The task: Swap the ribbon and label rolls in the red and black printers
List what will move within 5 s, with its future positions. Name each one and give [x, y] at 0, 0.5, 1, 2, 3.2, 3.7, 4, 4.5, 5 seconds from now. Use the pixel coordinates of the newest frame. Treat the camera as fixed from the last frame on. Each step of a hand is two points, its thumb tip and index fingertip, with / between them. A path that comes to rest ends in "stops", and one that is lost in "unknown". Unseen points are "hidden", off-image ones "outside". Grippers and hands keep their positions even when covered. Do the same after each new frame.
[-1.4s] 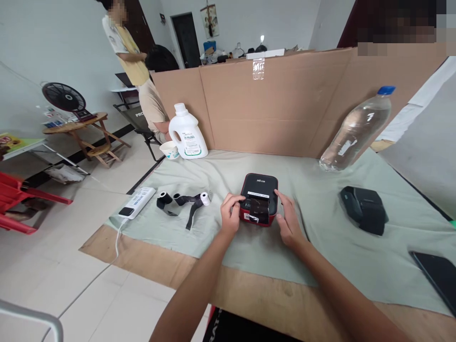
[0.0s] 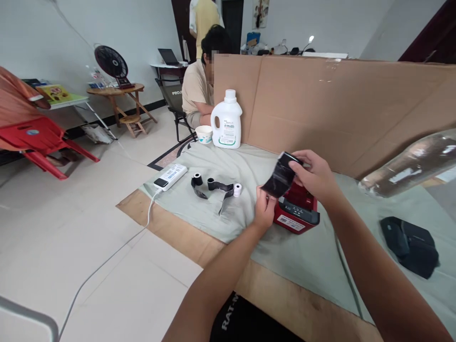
red and black label printer: [297, 204] [300, 192] [298, 195] [305, 204] [301, 206] stops
black ribbon roll: [284, 171] [231, 169] stops
white roll with black ribbon tail: [234, 191] [234, 191] [233, 190] [293, 195] hidden hidden hidden hidden hidden
left hand: [273, 195]/[274, 186] [277, 197]/[280, 196] [276, 196]/[280, 192] [280, 201]/[276, 187] [290, 219]/[295, 218] [297, 222]/[296, 208] [297, 218]/[291, 196] [296, 218]/[288, 192] [294, 214]/[285, 195]
right hand: [292, 162]/[288, 156] [229, 167]/[223, 163] [233, 185]/[235, 188] [297, 186]/[287, 180] [318, 194]/[314, 193] [316, 206]/[323, 194] [314, 207]/[318, 193] stops

